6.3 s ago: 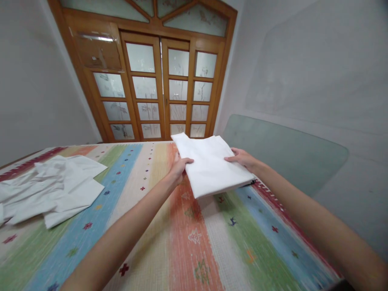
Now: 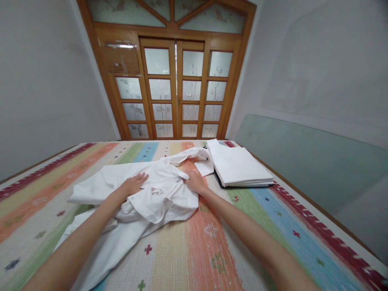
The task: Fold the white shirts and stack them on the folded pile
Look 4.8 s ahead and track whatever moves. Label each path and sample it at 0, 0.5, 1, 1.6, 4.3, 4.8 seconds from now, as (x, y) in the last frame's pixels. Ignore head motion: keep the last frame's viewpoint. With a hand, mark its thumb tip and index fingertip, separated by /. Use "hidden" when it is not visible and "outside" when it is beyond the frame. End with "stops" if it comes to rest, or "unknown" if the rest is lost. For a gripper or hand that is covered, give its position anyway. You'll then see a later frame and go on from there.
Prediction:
white long-sleeved collared shirt: (145, 202) (140, 207) (146, 207) (161, 213) hidden (168, 204)
left hand: (147, 189)/(148, 178) (156, 181)/(140, 177) (151, 178)/(134, 183) (170, 199)/(151, 216) unknown
right hand: (185, 180)/(181, 177) (159, 211)/(160, 205) (188, 189)/(183, 185) (184, 167)/(185, 166) (177, 173)/(179, 166) unknown

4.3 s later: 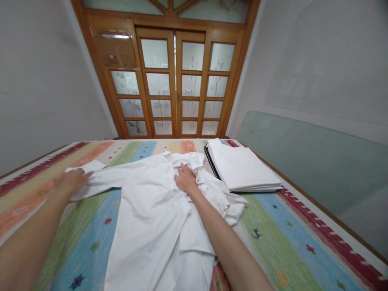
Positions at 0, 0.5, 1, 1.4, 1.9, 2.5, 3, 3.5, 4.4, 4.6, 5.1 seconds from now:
white long-sleeved collared shirt: hidden (166, 214) (168, 211) (168, 211) (168, 211) (167, 202) (166, 199) (167, 198) (163, 195) (161, 194) (160, 199)

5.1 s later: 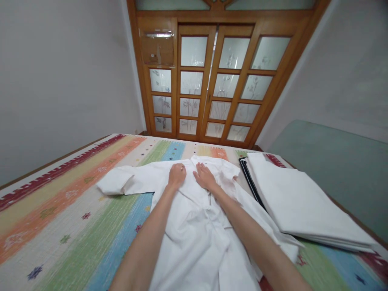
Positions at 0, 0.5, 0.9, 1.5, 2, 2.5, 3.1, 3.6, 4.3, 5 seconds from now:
white long-sleeved collared shirt: (197, 222) (191, 216) (191, 212) (196, 205) (197, 210) (195, 225) (202, 237) (201, 237) (196, 230) (196, 230)
left hand: (182, 169)/(185, 170) (174, 165)/(171, 167) (179, 162)/(180, 158) (195, 152)/(192, 156) (192, 158)/(192, 156) (200, 181)/(196, 173) (201, 186)/(197, 176) (201, 184)/(196, 174) (202, 191)/(194, 179) (199, 198)/(198, 190)
right hand: (194, 172)/(196, 165) (196, 170)/(198, 165) (201, 170)/(199, 167) (202, 168)/(202, 168) (207, 171)/(203, 168) (204, 171)/(202, 168) (231, 198)/(229, 189) (250, 187)/(247, 195) (219, 208)/(219, 204) (219, 204)/(220, 201)

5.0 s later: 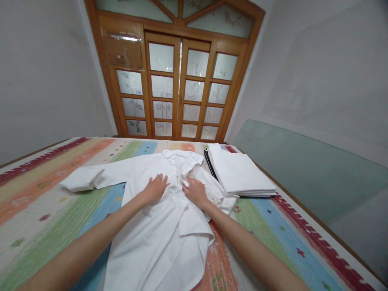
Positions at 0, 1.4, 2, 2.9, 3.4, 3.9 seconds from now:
white long-sleeved collared shirt: (167, 210) (162, 214) (163, 216) (164, 216) (160, 215) (165, 218)
left hand: (168, 184)/(168, 178) (178, 261)/(167, 258) (140, 285)/(137, 286) (132, 201)/(129, 192) (124, 200)/(137, 197) (168, 182)/(165, 183)
right hand: (185, 186)/(186, 184) (190, 191)/(198, 200) (203, 186)/(202, 190) (199, 216)/(198, 199) (179, 247)/(166, 241) (228, 188)/(227, 181)

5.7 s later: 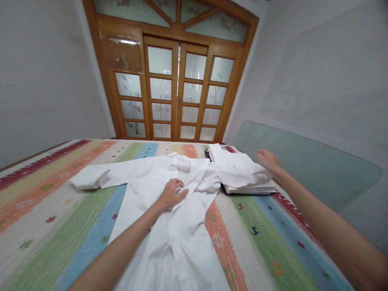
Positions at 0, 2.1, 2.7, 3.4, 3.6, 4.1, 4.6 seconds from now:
white long-sleeved collared shirt: (173, 212) (172, 211) (173, 207) (172, 207) (173, 203) (174, 203) (176, 202)
left hand: (187, 190)/(185, 191) (180, 187)/(180, 192) (178, 188)/(178, 182) (167, 171)/(169, 169) (164, 159)/(166, 156) (172, 161)/(173, 161) (174, 158)/(171, 156)
right hand: (257, 152)/(254, 155) (192, 163)/(195, 162) (190, 156)/(191, 152) (187, 162)/(194, 158) (187, 161)/(193, 158) (187, 161)/(189, 159) (188, 162)/(190, 159)

